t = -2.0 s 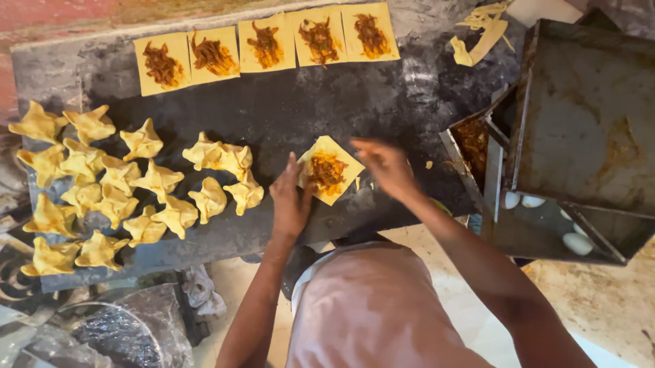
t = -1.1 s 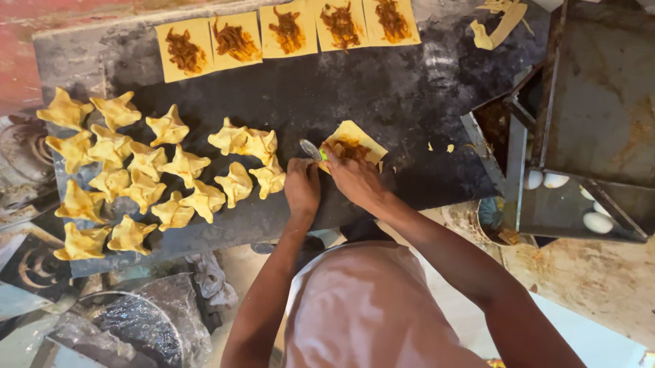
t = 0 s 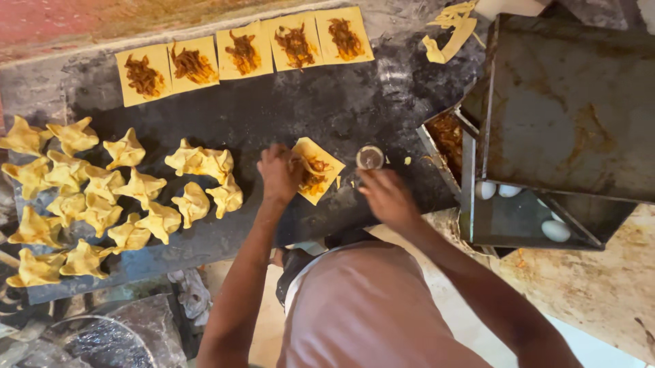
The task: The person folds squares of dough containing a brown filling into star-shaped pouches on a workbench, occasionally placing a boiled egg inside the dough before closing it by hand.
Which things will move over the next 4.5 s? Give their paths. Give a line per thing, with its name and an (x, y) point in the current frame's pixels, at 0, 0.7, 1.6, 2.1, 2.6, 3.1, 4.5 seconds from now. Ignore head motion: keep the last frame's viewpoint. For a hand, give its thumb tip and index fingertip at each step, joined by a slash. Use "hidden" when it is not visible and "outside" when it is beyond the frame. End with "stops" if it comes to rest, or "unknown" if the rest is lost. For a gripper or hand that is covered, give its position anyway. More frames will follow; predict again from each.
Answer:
dough square with brown filling: (315, 171) (305, 169) (309, 162) (309, 176) (310, 172) (311, 174) (330, 161)
metal tray of boiled eggs: (522, 217) (522, 217) (522, 217) (522, 217) (522, 217) (522, 217) (519, 203)
left hand: (299, 164)/(299, 157) (279, 167)/(285, 153) (292, 162)/(285, 148) (300, 172)/(287, 150) (304, 169)/(307, 156) (281, 151)/(310, 140) (331, 155)/(336, 143)
right hand: (361, 191)/(356, 168) (320, 180)/(303, 165) (303, 179)/(301, 162) (320, 182)/(313, 170) (324, 162)/(326, 148) (342, 137)/(343, 122) (557, 217)/(582, 217)

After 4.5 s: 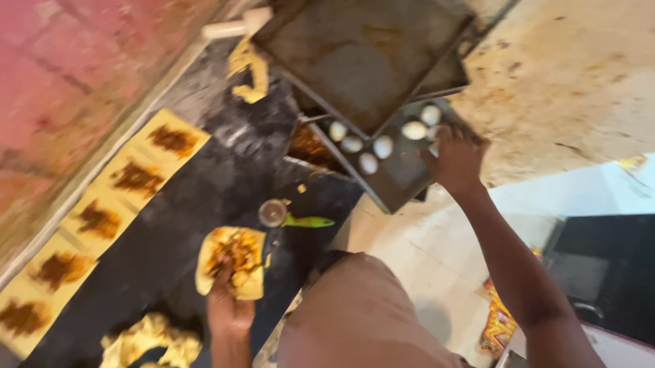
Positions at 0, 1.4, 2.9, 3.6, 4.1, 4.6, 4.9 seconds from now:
dough square with brown filling: (231, 262) outside outside outside outside outside (134, 347)
metal tray of boiled eggs: (394, 158) (352, 161) stops
peeled boiled egg: (435, 134) outside hidden hidden hidden hidden hidden
left hand: (226, 258)/(224, 243) outside outside outside outside outside (132, 356)/(112, 329)
right hand: (427, 144)/(439, 130) outside outside outside outside/(115, 356) (143, 349)/(132, 345) (163, 350)/(128, 348)

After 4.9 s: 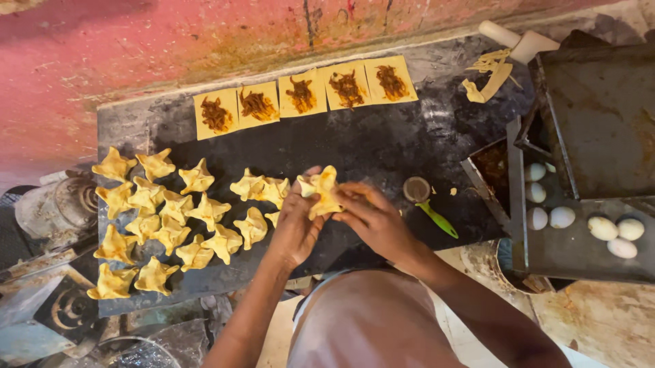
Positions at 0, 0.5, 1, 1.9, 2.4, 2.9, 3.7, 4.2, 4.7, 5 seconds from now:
dough square with brown filling: (322, 191) (320, 195) (321, 208) (236, 201) (226, 184) (229, 177) stops
dough square with brown filling: (216, 114) (216, 114) (216, 114) (216, 114) (216, 114) (216, 114) (209, 114) (163, 114) (336, 191) (362, 185)
stained empty baking tray: (602, 123) (602, 123) (602, 123) (602, 123) (602, 123) (602, 123) (602, 123) (602, 123) (602, 123) outside
dark metal baking tray: (534, 133) (534, 133) (534, 133) (534, 133) (534, 133) (534, 133) (534, 133) (534, 133) (534, 133) outside
left hand: (317, 195)/(318, 168) (319, 202)/(308, 171) (317, 220)/(309, 188) (206, 214)/(202, 191) (103, 208)/(123, 184) (155, 110)/(160, 115) (184, 96)/(196, 96) (118, 116)/(156, 87) (321, 178)/(338, 162) (344, 175)/(361, 155)
right hand: (341, 211)/(336, 189) (346, 197)/(335, 173) (332, 207)/(314, 186) (227, 224)/(210, 216) (190, 192)/(196, 180) (212, 165)/(220, 144) (327, 181)/(334, 166) (355, 193)/(356, 181) (641, 251)/(646, 256) outside

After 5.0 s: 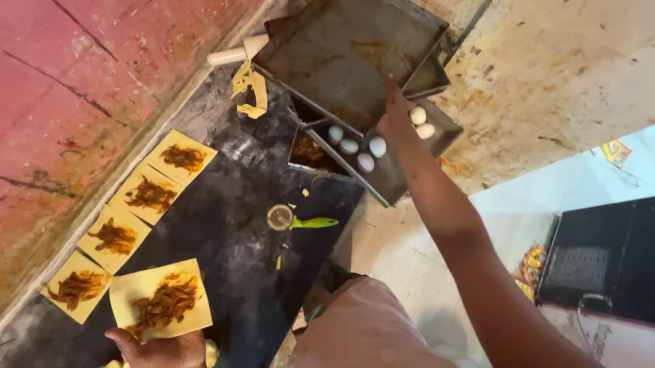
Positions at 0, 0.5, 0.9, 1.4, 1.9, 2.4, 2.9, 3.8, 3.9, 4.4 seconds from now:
dough square with brown filling: (162, 302) (189, 263) (209, 255) (224, 261) (213, 300) outside outside outside outside outside
stained empty baking tray: (350, 59) (329, 10) (24, 184) stops
dark metal baking tray: (428, 78) (374, 46) (129, 149) stops
peeled boiled egg: hidden hidden hidden hidden (196, 295) outside hidden hidden hidden hidden
left hand: (106, 333)/(129, 285) (148, 277)/(168, 247) (185, 256)/(195, 240) (173, 276)/(203, 247) (186, 300)/(199, 278) outside outside outside outside outside
right hand: (393, 71)/(378, 72) (347, 28)/(336, 41) (368, 110)/(364, 101) (347, 89)/(340, 74) (211, 300)/(185, 284) outside outside outside outside outside

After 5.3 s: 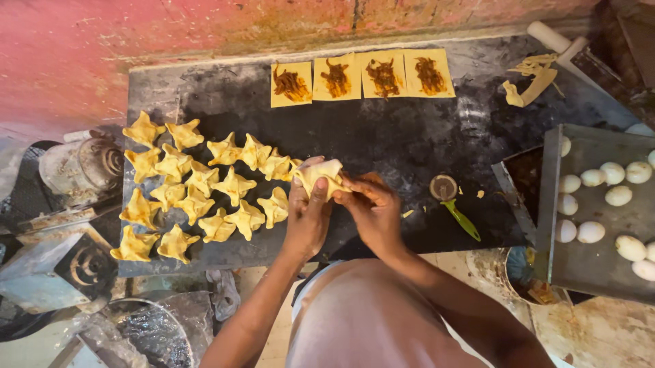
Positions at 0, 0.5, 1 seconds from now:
dough square with brown filling: (320, 179) (314, 175) (296, 170)
left hand: (325, 182)/(324, 163) (314, 181)/(311, 159) (299, 181)/(285, 160)
right hand: (339, 196)/(342, 182) (336, 201)/(322, 183) (316, 194)/(310, 175)

